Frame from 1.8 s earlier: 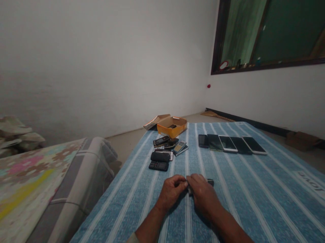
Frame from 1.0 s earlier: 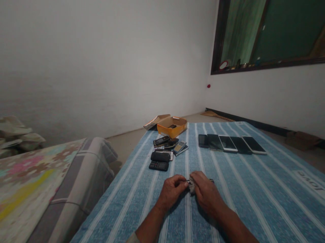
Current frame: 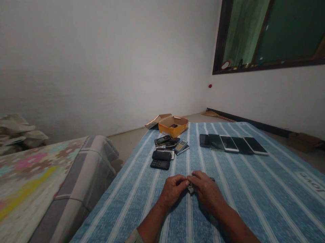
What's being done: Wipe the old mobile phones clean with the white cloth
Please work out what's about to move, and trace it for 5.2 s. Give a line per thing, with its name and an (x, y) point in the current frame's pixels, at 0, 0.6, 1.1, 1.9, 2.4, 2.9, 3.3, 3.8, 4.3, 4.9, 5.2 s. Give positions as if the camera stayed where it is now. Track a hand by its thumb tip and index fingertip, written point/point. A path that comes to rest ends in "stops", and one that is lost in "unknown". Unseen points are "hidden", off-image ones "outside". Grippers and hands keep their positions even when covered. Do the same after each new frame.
white cloth: (191, 189) (190, 189) (190, 189) (189, 189) (192, 188) (192, 189) (190, 190) (192, 194) (195, 194) (192, 194) (196, 195)
right hand: (195, 184)/(185, 181) (194, 185)/(185, 182) (194, 184)/(187, 185) (193, 185)/(184, 181) (198, 185)/(188, 181) (197, 186)/(187, 181) (192, 191)/(186, 186) (192, 185)/(185, 182) (195, 185)/(188, 181) (193, 187)/(186, 182) (195, 185)/(188, 182)

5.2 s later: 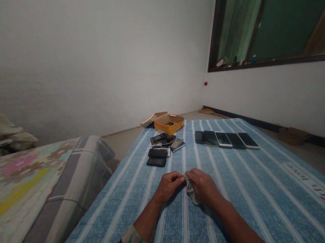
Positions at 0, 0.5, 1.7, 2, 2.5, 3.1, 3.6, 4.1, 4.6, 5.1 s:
white cloth: (191, 190) hidden hidden (190, 188) (192, 187) (196, 189) (187, 189) (202, 193) (206, 192) (190, 186)

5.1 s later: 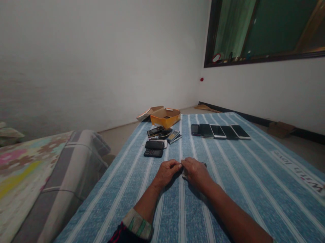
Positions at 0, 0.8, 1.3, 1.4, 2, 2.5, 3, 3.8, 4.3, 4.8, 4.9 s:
white cloth: (185, 174) (194, 176) (204, 176) (205, 177) (198, 177) (185, 174) (185, 174) (197, 177) (197, 177) (189, 174) (192, 174)
right hand: (186, 171)/(180, 165) (194, 166)/(190, 169) (202, 165)/(195, 166) (203, 165)/(196, 166) (197, 169)/(192, 168) (187, 169)/(182, 167) (186, 168)/(181, 167) (195, 167)/(191, 168) (195, 165)/(190, 167) stops

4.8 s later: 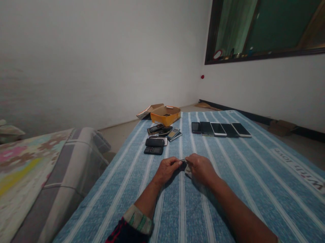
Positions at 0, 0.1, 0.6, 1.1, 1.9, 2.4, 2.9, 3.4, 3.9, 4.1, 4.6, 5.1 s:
black mobile phone: (188, 165) (188, 165) (188, 164) (186, 164) (187, 164) (188, 163) (188, 162) (187, 161) stops
white cloth: (189, 171) (192, 171) (189, 168) (190, 164) (186, 155) (186, 153) (184, 154) (196, 151) (185, 158) (183, 160) (191, 154) (196, 160)
left hand: (183, 162)/(182, 167) (183, 162)/(182, 167) (183, 163)/(183, 166) (183, 161)/(180, 164) (181, 161)/(179, 164) (182, 161)/(179, 164) (181, 160)/(179, 163) (180, 160)/(179, 161) (179, 159)/(179, 160) (178, 156)/(178, 160) stops
right hand: (191, 164)/(186, 163) (193, 163)/(188, 164) (190, 161)/(184, 160) (193, 158)/(186, 155) (185, 165)/(182, 160) (184, 163)/(182, 159) (182, 165)/(179, 160) (195, 160)/(190, 155) (181, 170)/(175, 161) (180, 173)/(173, 164) (190, 165)/(183, 158) (197, 157)/(193, 151)

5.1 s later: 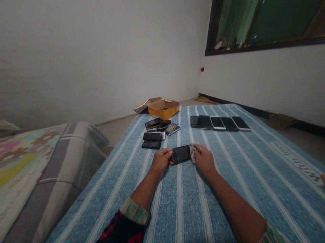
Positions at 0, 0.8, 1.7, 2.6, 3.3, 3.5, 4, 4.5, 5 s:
black mobile phone: (182, 154) (187, 151) (185, 158) (180, 167) (179, 165) (180, 165) (180, 164) (188, 154) (189, 151)
white cloth: (193, 154) (200, 159) hidden (183, 149) (180, 151) (181, 156) (183, 148) (185, 148) (194, 144)
left hand: (175, 151)/(174, 154) (178, 153)/(176, 154) (181, 153)/(187, 155) (178, 162)/(176, 166) (181, 176)/(181, 159) (182, 175)/(181, 157) (180, 176)/(179, 156) (188, 164)/(186, 150) (191, 162)/(187, 144)
right hand: (195, 151)/(191, 145) (198, 144)/(197, 142) unknown

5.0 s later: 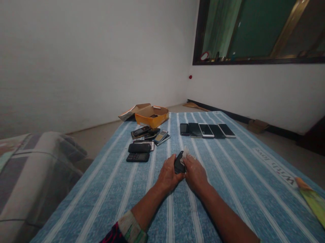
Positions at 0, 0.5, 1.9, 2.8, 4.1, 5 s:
white cloth: (185, 155) (185, 156) (179, 158) (180, 157) (178, 153) (182, 159)
left hand: (183, 175)/(178, 155) (183, 175)/(179, 156) (183, 174)/(178, 154) (182, 173)/(182, 159) (183, 175)/(177, 154) (182, 176)/(183, 161)
right hand: (187, 168)/(181, 161) (185, 166)/(179, 162) (184, 171)/(175, 165) (179, 168)/(173, 161) (180, 163)/(175, 159) (186, 161)/(185, 153)

